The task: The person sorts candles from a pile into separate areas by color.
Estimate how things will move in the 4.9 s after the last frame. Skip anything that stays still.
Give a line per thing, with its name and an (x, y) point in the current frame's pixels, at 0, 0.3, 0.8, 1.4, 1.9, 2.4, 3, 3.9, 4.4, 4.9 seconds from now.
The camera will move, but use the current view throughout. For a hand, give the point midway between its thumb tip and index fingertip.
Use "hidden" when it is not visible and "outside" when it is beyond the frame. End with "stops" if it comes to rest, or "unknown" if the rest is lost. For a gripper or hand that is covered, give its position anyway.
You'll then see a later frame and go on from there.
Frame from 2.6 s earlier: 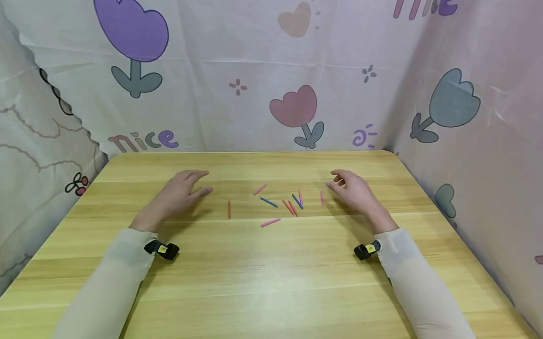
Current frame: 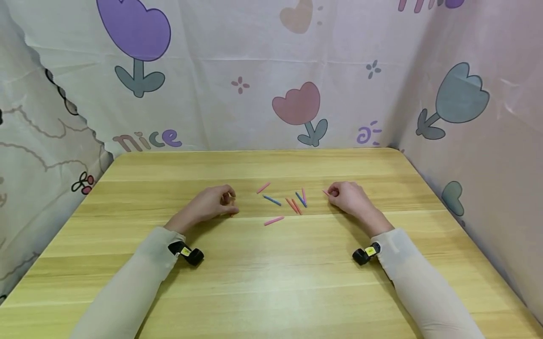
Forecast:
pink candle: (328, 195) (330, 194) (330, 190) (336, 182) (355, 178) (359, 181) (351, 187) (343, 192) stops
right hand: (325, 196) (326, 197) (326, 191) (331, 185) (349, 181) (353, 183) (346, 186) (341, 191) stops

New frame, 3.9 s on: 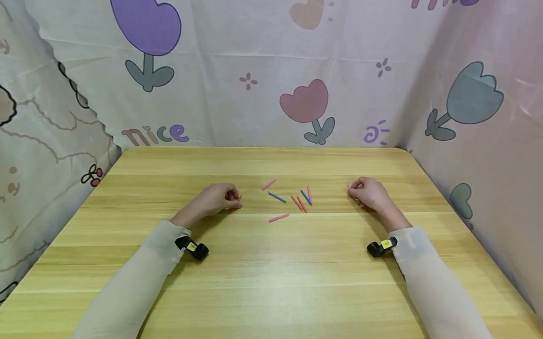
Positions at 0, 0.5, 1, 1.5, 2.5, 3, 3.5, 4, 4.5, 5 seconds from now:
orange-red candle: (240, 199) (238, 199) (236, 200) (235, 200) (226, 184) (206, 179) (203, 184) stops
left hand: (233, 204) (230, 203) (229, 204) (225, 205) (220, 187) (199, 184) (195, 187) stops

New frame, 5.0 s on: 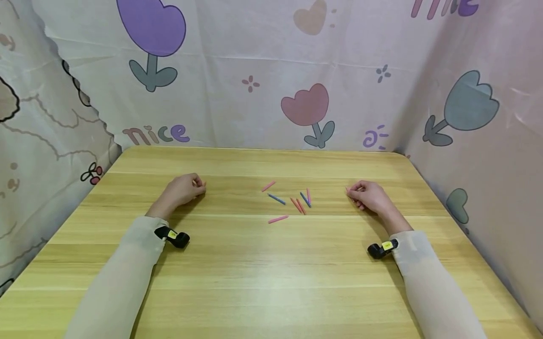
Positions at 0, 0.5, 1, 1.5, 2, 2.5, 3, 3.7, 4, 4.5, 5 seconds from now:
left hand: (195, 189) (195, 189) (196, 189) (195, 187) (202, 184) (217, 184) (233, 188) (262, 197) (273, 198) (289, 202) (293, 208)
right hand: (346, 193) (350, 188) (344, 183) (337, 185) (329, 187) (317, 187) (307, 190) (305, 193) stops

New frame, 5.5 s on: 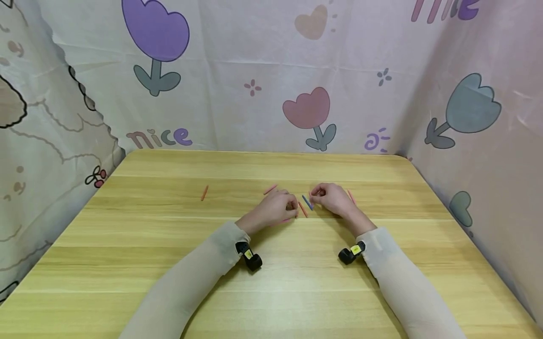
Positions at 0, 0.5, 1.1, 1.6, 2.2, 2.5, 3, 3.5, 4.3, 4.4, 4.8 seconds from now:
pink candle: (311, 200) (313, 197) (316, 196) (317, 195) (318, 192) (318, 192) (319, 189) (328, 183) (349, 183) (351, 184) (357, 187)
right hand: (307, 198) (309, 198) (313, 199) (315, 198) (315, 196) (314, 195) (315, 192) (324, 187) (348, 187) (349, 186) (354, 187)

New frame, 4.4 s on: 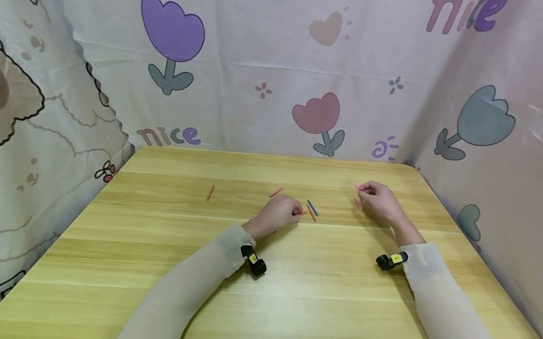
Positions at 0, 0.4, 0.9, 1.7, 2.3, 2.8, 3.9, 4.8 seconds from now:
pink candle: (358, 190) (364, 194) (364, 200) (361, 203) stops
orange-red candle: (300, 214) (302, 214) (302, 215) (302, 217) (301, 217) (300, 217) (290, 198) (253, 185)
left hand: (297, 217) (297, 218) (297, 218) (294, 221) (292, 221) (291, 222) (284, 204) (245, 190)
right hand: (357, 193) (362, 194) (361, 200) (359, 204) stops

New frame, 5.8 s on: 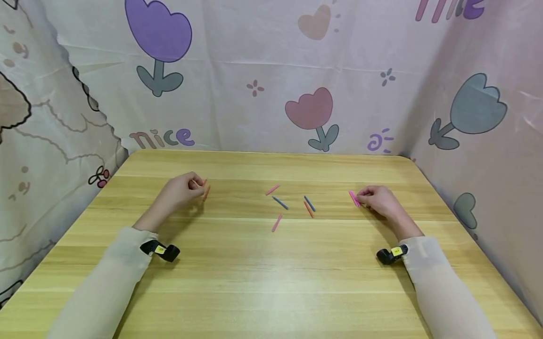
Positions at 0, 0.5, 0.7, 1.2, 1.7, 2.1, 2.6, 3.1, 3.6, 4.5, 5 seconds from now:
right hand: (354, 199) (354, 199) (354, 198) (355, 199) (354, 199) (354, 199) (354, 199) (354, 199) (354, 198) (350, 187) (337, 190)

